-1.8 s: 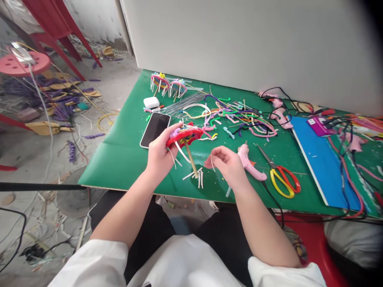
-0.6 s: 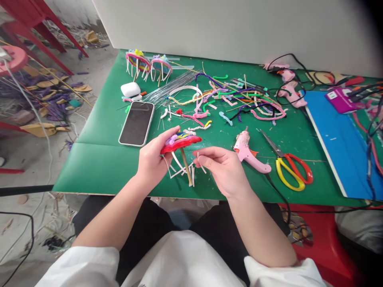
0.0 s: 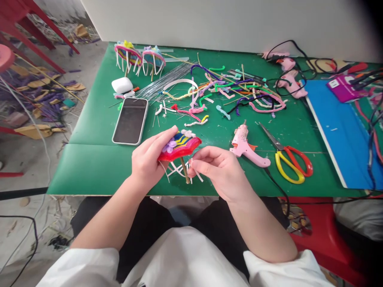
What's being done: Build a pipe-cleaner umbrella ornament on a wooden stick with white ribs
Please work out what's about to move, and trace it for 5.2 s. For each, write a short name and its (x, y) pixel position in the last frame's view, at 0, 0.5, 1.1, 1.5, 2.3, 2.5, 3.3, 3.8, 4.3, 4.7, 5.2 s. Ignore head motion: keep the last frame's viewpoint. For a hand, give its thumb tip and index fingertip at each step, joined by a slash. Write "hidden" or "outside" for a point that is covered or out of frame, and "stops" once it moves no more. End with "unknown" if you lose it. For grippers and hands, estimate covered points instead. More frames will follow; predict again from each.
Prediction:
short white pipe-cleaner rib: (197, 173) (199, 171) (206, 174) (206, 174) (206, 175) (203, 174) (202, 172) (201, 173) (196, 167) (196, 170) (198, 172)
right hand: (188, 164)/(192, 164) (191, 161)/(192, 164) (194, 159)/(198, 168) (193, 161)/(197, 168) (193, 161)/(198, 169) (192, 160)/(196, 167) (192, 159)/(194, 163) stops

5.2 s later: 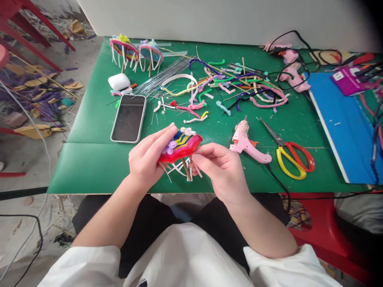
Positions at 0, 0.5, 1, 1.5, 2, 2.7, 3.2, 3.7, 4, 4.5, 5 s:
red-rimmed pipe-cleaner umbrella on a wooden stick: (181, 146) (181, 146) (174, 142) (169, 139) (165, 137) (173, 145) (182, 154) (183, 155) (183, 155) (182, 155) (172, 143)
short white pipe-cleaner rib: (197, 169) (196, 169) (188, 157) (184, 153) (180, 153) (188, 163) (195, 171) (197, 171) (197, 171) (196, 172) (183, 160)
left hand: (172, 149)/(178, 129) (172, 148)/(177, 129) (168, 144)/(169, 125) (160, 140)/(161, 120) (159, 139)/(158, 118) (166, 146)/(167, 127) (173, 156)/(176, 136) (176, 157)/(179, 137) (175, 157)/(180, 137) (180, 160)/(178, 136) (168, 147)/(166, 126)
right hand: (191, 157)/(192, 159) (191, 157)/(190, 159) (184, 162)/(186, 160) (181, 164)/(183, 162) (178, 168)/(182, 164) (210, 265)/(224, 241) (192, 257)/(208, 236) (186, 252)/(206, 235) (180, 245)/(206, 233) (180, 240)/(202, 228) (215, 146)/(213, 154)

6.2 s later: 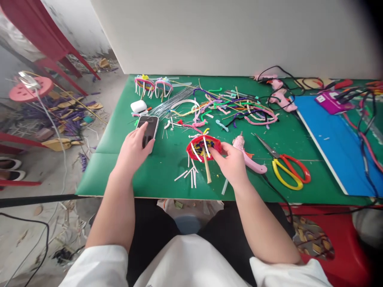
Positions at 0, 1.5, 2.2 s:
red-rimmed pipe-cleaner umbrella on a wooden stick: (204, 148) (215, 148) (214, 148)
short white pipe-cleaner rib: (206, 147) (217, 144) (216, 144)
left hand: (154, 140)/(148, 122) (145, 156)/(140, 146) (144, 157)/(139, 144)
right hand: (210, 148)/(210, 151) (220, 149)/(221, 151) (220, 149)/(219, 151)

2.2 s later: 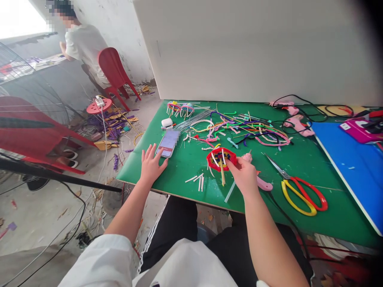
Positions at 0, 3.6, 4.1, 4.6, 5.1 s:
red-rimmed pipe-cleaner umbrella on a wooden stick: (221, 159) (206, 147) (202, 143) (203, 144) (206, 149)
short white pipe-cleaner rib: (223, 156) (210, 149) (206, 144) (205, 148) (208, 160)
left hand: (166, 159)/(164, 149) (202, 149)/(205, 142) (197, 144)/(200, 137) (199, 145)/(201, 139) (199, 150)/(204, 141)

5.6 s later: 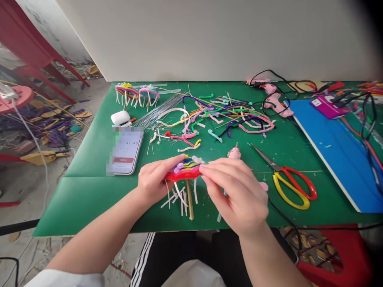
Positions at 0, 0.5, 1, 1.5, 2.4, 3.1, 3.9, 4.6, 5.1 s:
red-rimmed pipe-cleaner umbrella on a wooden stick: (186, 170) (187, 174) (188, 175) (188, 176) (187, 176) (178, 163) stops
short white pipe-cleaner rib: (196, 191) (197, 194) (196, 197) (197, 198) (197, 198) (188, 183) stops
left hand: (181, 169)/(185, 159) (184, 179)/(184, 160) (184, 179)/(185, 161) (183, 179)/(186, 161) (182, 180)/(186, 162) (172, 163)/(174, 152) stops
right hand: (207, 175)/(197, 173) (212, 261)/(223, 269) (202, 271)/(207, 268) (202, 272)/(203, 270) (193, 262)/(200, 265) (210, 178)/(200, 188) (209, 177)/(202, 183) (204, 173)/(195, 166) (209, 181)/(203, 187)

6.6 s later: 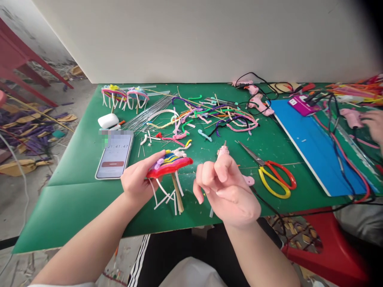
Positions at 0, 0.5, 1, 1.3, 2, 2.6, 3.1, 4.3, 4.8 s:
red-rimmed pipe-cleaner umbrella on a wooden stick: (170, 165) (170, 165) (170, 165) (170, 165) (170, 164) (172, 165) (171, 164) (180, 161) (193, 156)
short white pipe-cleaner rib: (180, 183) (179, 183) (180, 183) (179, 184) (180, 182) (182, 182) (181, 183) (183, 178) (193, 172)
left hand: (163, 165)/(165, 152) (163, 165)/(165, 153) (163, 164)/(166, 153) (162, 164)/(165, 153) (163, 165)/(165, 153) (165, 166)/(168, 153) (164, 166)/(166, 154) (175, 169)/(174, 149) (168, 185)/(177, 148)
right hand: (218, 194)/(227, 182) (219, 196)/(230, 189) (219, 197)/(232, 191) (218, 196)/(231, 193) (210, 168)/(213, 167) (212, 150)/(216, 155) (208, 150)/(209, 168) (189, 162)/(186, 158) (201, 155)/(197, 152)

